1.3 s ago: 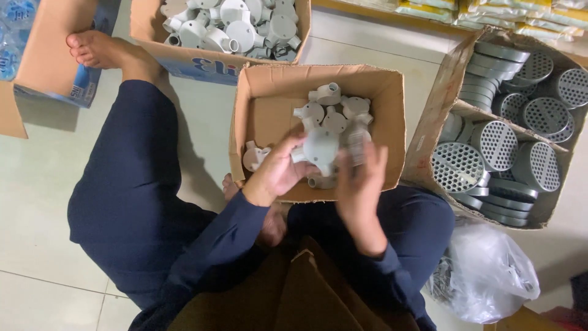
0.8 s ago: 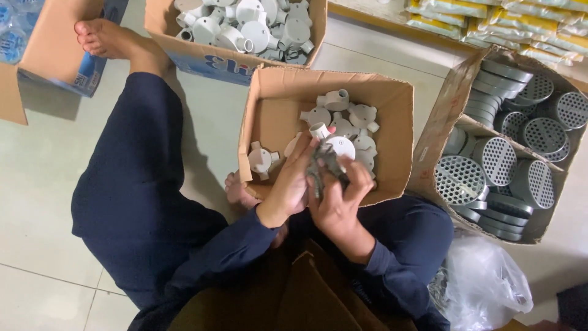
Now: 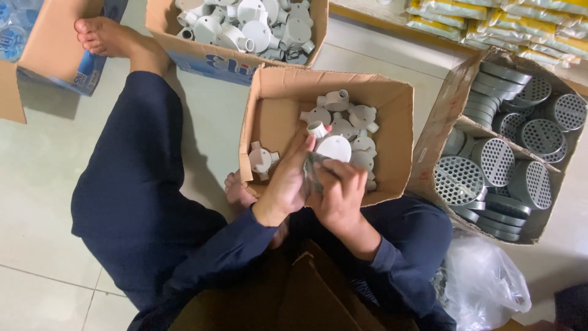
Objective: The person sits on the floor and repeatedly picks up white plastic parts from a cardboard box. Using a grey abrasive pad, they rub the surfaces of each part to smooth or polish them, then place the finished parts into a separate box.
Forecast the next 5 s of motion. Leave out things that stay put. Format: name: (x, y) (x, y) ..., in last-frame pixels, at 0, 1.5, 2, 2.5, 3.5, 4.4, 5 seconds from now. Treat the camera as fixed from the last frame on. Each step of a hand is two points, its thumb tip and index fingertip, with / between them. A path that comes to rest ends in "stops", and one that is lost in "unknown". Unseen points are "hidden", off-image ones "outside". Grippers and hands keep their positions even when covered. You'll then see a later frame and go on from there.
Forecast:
grey abrasive pad: (314, 172) (317, 160) (317, 159) (347, 153) (370, 157) (341, 136) (346, 157)
white plastic junction box: (332, 149) (327, 148) (338, 152) (325, 159) (323, 148) (323, 162) (329, 154)
left hand: (317, 132)/(326, 122) (310, 135)/(321, 136) (309, 136)/(330, 131) (335, 149)/(327, 122) (322, 141)/(314, 127) (316, 146)/(333, 132) (322, 148)/(321, 136)
right hand: (313, 175)/(319, 170) (308, 179)/(306, 158) (309, 182)/(308, 162) (347, 168)/(356, 136) (357, 159)/(375, 139) (337, 150)/(339, 129) (359, 155)/(359, 139)

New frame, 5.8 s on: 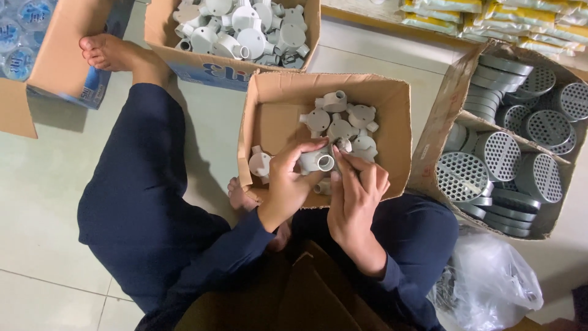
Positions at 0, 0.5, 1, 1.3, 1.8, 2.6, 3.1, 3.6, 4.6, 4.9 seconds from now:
grey abrasive pad: (338, 156) (322, 169) (331, 152) (341, 197) (343, 172) (336, 178) (349, 155) (343, 157) (354, 164) (363, 161)
white plastic junction box: (315, 161) (309, 154) (309, 161) (316, 162) (326, 142) (254, 57) hidden hidden hidden hidden
white plastic junction box: (260, 164) (260, 164) (260, 164) (260, 164) (260, 164) (260, 164) (260, 164) (260, 164) (296, 148) (309, 142)
left hand: (332, 164)/(324, 149) (314, 151)/(310, 139) (316, 157)/(302, 148) (303, 153)/(298, 142) (304, 141)/(307, 128) (232, 60)/(232, 64) (351, 147)/(335, 165) (330, 155)/(322, 150) (275, 154)/(270, 154) (318, 153)/(296, 138)
right hand: (334, 173)/(334, 151) (318, 179)/(310, 165) (334, 166)/(339, 139) (338, 162)/(317, 179) (328, 168)/(347, 162) (339, 161)/(329, 161) (369, 149)/(364, 144) (357, 153)/(356, 140) (350, 150)/(347, 139) (380, 145)/(366, 139)

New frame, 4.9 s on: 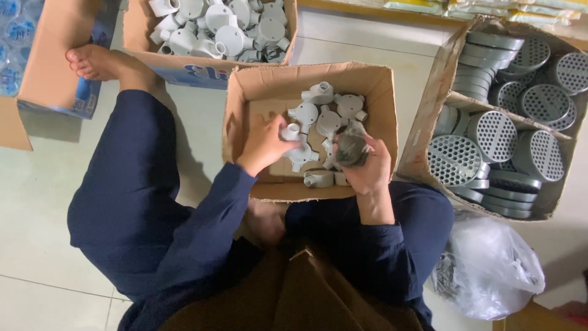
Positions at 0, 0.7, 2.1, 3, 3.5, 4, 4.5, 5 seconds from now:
grey abrasive pad: (350, 150) (303, 158) (332, 149) (298, 187) (337, 174) (341, 153) (341, 154) (321, 166)
white plastic junction box: (291, 134) (281, 157) (290, 164) (290, 152) (311, 155) (311, 165) (305, 167) (292, 152)
left hand: (305, 145)/(283, 132) (272, 132)/(293, 135) (289, 145)/(312, 145) (272, 127)/(300, 128) (297, 143)/(305, 135) (308, 145)/(319, 141) (297, 142)/(316, 140) (278, 135)/(303, 129)
right hand: (365, 133)/(352, 128) (292, 168)/(288, 146) (318, 152)/(317, 134) (289, 193)/(286, 190) (344, 158)/(340, 139) (331, 156)/(330, 139) (331, 156)/(327, 141) (311, 172)/(309, 159)

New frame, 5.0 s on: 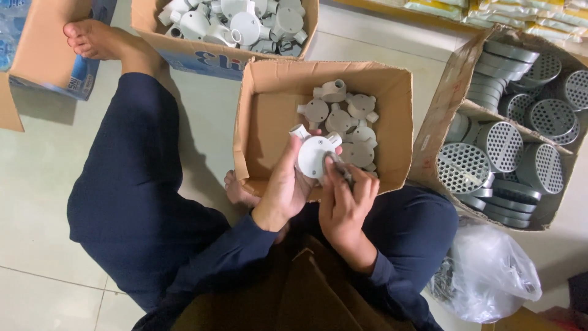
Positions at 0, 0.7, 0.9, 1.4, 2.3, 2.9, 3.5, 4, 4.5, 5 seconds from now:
grey abrasive pad: (340, 169) (327, 185) (350, 182) (336, 192) (357, 169) (344, 181) (338, 181) (321, 176) (373, 158) (378, 149)
white plastic junction box: (317, 155) (302, 156) (306, 148) (318, 154) (331, 166) (324, 151) (315, 153) (307, 153) (288, 107) hidden
left hand: (300, 135)/(323, 130) (298, 135)/(306, 134) (300, 132)/(302, 130) (315, 145)/(313, 132) (338, 181)/(332, 149) (336, 165)/(318, 138) (325, 156)/(312, 146) (308, 153)/(312, 145) (297, 100)/(274, 91) (331, 102)/(326, 101)
right hand: (329, 175)/(328, 161) (324, 195)/(318, 191) (340, 186)/(337, 179) (351, 160)/(330, 160) (378, 163)/(367, 144) (353, 167)/(341, 158) (341, 176)/(337, 168) (321, 179)/(323, 161) (384, 148)/(376, 145) (383, 142)/(379, 125)

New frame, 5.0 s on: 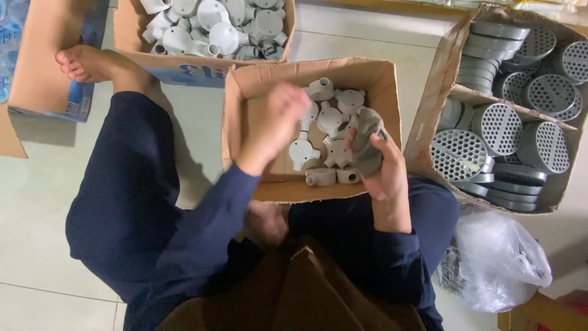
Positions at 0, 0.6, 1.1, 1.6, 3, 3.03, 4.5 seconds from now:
grey abrasive pad: (367, 143) (348, 143) (359, 144) (364, 128) (339, 152) (337, 152) (308, 175)
white plastic junction box: (320, 89) (320, 89) (324, 91) (319, 101) (300, 168) (301, 169) (295, 168)
left hand: (310, 100)/(306, 100) (329, 147)/(340, 134) (322, 103)/(314, 82) (331, 101)/(314, 102) (321, 171)/(310, 147) (320, 172)/(310, 147) (275, 144)/(298, 146)
right hand: (370, 136)/(365, 118) (358, 130)/(350, 125) (373, 125)/(361, 136) (369, 129)/(367, 124) (357, 137)/(340, 143) (349, 143)/(337, 142) (289, 182)/(287, 160)

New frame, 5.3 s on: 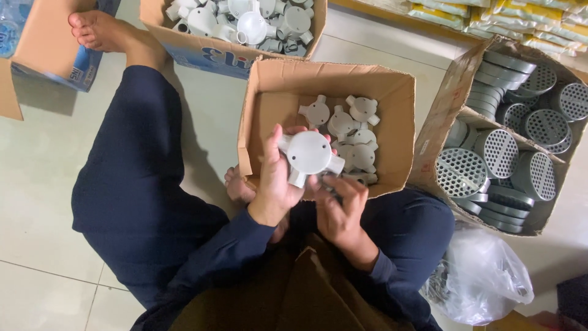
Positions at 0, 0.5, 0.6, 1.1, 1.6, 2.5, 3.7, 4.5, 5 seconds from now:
grey abrasive pad: (331, 188) (348, 165) (346, 167) (321, 159) (320, 177) (348, 158) (342, 174) (321, 178) (354, 170)
white plastic junction box: (309, 154) (321, 168) (319, 168) (325, 159) (314, 157) (324, 160) (317, 159) (303, 149) (309, 148)
left hand: (280, 124)/(309, 128) (292, 143)/(313, 146) (288, 143)/(310, 145) (305, 141)/(324, 145) (295, 130)/(316, 135) (310, 128)/(331, 132) (312, 140)/(319, 132) (294, 132)/(293, 129) (294, 135)/(294, 131)
right hand: (317, 191)/(311, 182) (354, 161)/(346, 157) (350, 162)/(341, 159) (312, 173)/(317, 172) (304, 196)/(308, 178) (368, 165)/(362, 153) (334, 183)/(338, 164) (313, 184)/(309, 184) (349, 169)/(348, 174)

